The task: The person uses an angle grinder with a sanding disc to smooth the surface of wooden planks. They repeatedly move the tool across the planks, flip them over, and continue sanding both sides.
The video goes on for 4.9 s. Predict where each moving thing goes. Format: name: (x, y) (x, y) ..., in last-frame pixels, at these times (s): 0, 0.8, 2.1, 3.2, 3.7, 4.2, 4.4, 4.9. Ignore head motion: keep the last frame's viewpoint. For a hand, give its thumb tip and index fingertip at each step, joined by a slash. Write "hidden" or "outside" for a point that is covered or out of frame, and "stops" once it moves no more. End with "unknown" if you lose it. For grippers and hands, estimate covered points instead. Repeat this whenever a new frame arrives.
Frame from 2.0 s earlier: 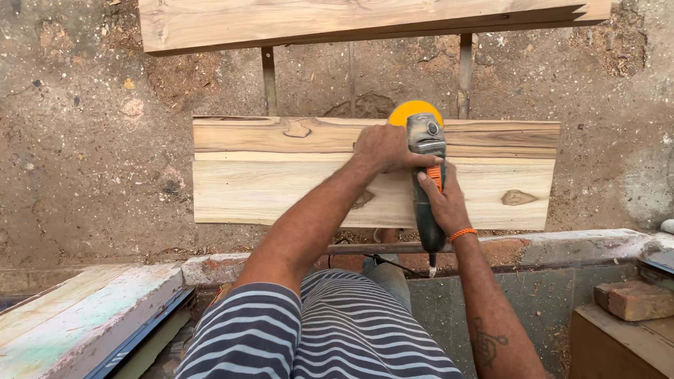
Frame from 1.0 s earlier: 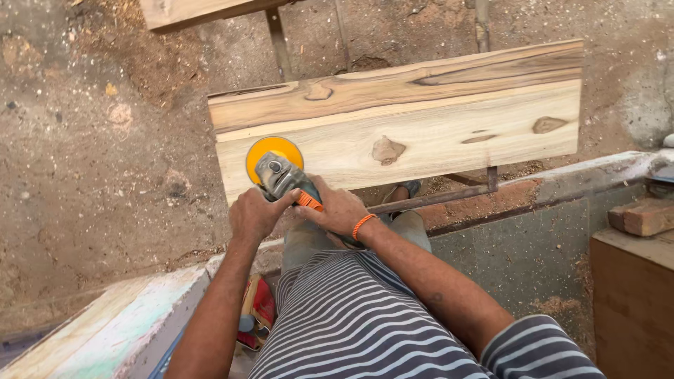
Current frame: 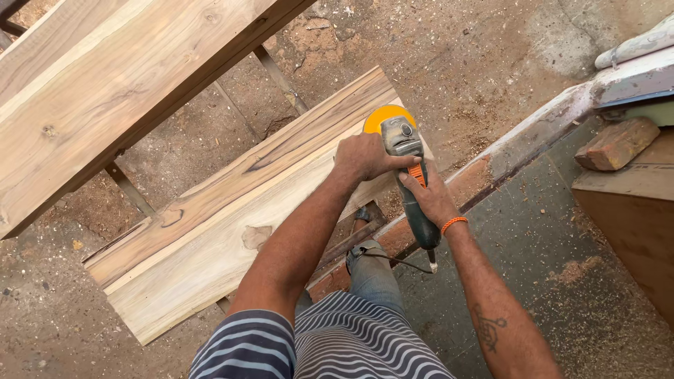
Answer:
angle grinder with yellow sanding disc: (410, 171) (410, 200) (423, 204) (341, 212) (306, 210) (182, 278) (251, 245) (248, 246)
left hand: (414, 167)/(371, 165) (413, 204)/(367, 199) (427, 208)/(387, 208) (341, 216)/(313, 220) (303, 216)/(282, 210) (183, 279)/(175, 293) (247, 250)/(231, 259) (239, 253)/(231, 255)
right hand: (400, 174)/(407, 165) (399, 210)/(415, 194) (411, 215)/(423, 200) (335, 225)/(348, 203) (303, 219)/(315, 205) (180, 295)/(193, 259) (244, 260)/(259, 235) (247, 254)/(258, 235)

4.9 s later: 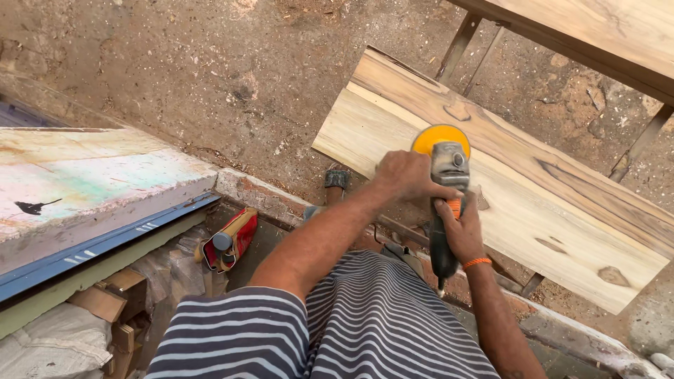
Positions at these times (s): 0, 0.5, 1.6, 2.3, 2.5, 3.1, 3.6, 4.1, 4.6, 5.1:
angle grinder with yellow sanding disc: (448, 198) (336, 177) (399, 218) (558, 301) (481, 228) (525, 234) (634, 324) (465, 256) (587, 332) (560, 274)
left hand: (455, 201)/(416, 182) (340, 179)/(306, 177) (405, 226)/(362, 208) (575, 315)/(534, 272) (489, 234)/(447, 209) (528, 240)/(483, 211) (656, 336)/(610, 285) (468, 265)/(428, 240) (600, 346)/(558, 300) (574, 284)/(527, 249)
right hand: (439, 201)/(452, 196) (328, 186)/(351, 165) (398, 235)/(422, 215) (550, 300)/(552, 298) (475, 234)/(487, 228) (524, 243)/(536, 230) (626, 322)/(625, 321) (466, 272)/(488, 254) (585, 335)/(590, 326) (557, 277)/(558, 272)

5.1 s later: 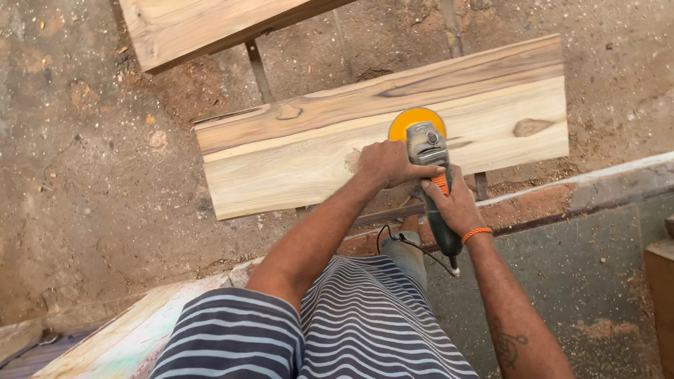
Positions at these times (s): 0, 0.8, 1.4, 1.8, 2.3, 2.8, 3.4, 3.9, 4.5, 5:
angle grinder with yellow sanding disc: (433, 176) (291, 144) (521, 103) (518, 157) (307, 166) (276, 187) (535, 158) (413, 228) (254, 203) (495, 150)
left hand: (440, 179)/(398, 174) (292, 145)/(263, 155) (532, 100)/(476, 99) (529, 154)/(477, 139) (305, 167)/(281, 165) (278, 187)/(251, 192) (547, 162)/(489, 148) (418, 231)/(379, 219) (254, 204)/(237, 207) (501, 154)/(450, 144)
right hand: (425, 182)/(439, 172) (282, 158)/(306, 133) (513, 108)/(521, 103) (506, 158)/(516, 156) (295, 176)/(315, 160) (272, 202)/(293, 165) (525, 168)/(534, 158) (405, 236)/(424, 214) (252, 219)/(275, 184) (484, 160)/(495, 150)

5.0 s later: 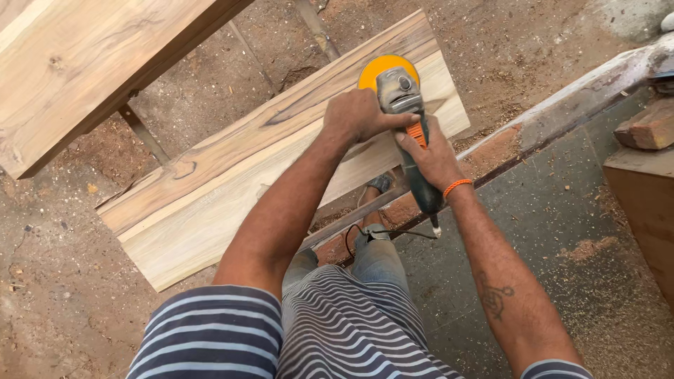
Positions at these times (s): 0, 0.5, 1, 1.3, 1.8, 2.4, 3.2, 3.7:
angle grinder with yellow sanding disc: (409, 124) (431, 193) (247, 258) (180, 261) (369, 246) (537, 247) (543, 271) (476, 212)
short two-tone wooden plank: (290, 156) (290, 156) (290, 156) (290, 156) (282, 149) (285, 148) (287, 112) (257, 124)
left hand: (413, 127)/(367, 127) (438, 198)/(394, 179) (248, 264)/(225, 268) (179, 266)/(168, 275) (300, 224)/(284, 205) (292, 184)/(312, 153) (320, 87)/(291, 47) (150, 197)/(137, 188)
right hand: (398, 137)/(411, 123) (422, 200)/(433, 189) (237, 275)/(252, 236) (174, 282)/(192, 242) (380, 275)/(366, 257) (536, 265)/(513, 241) (532, 292)/(521, 268) (471, 242)/(466, 224)

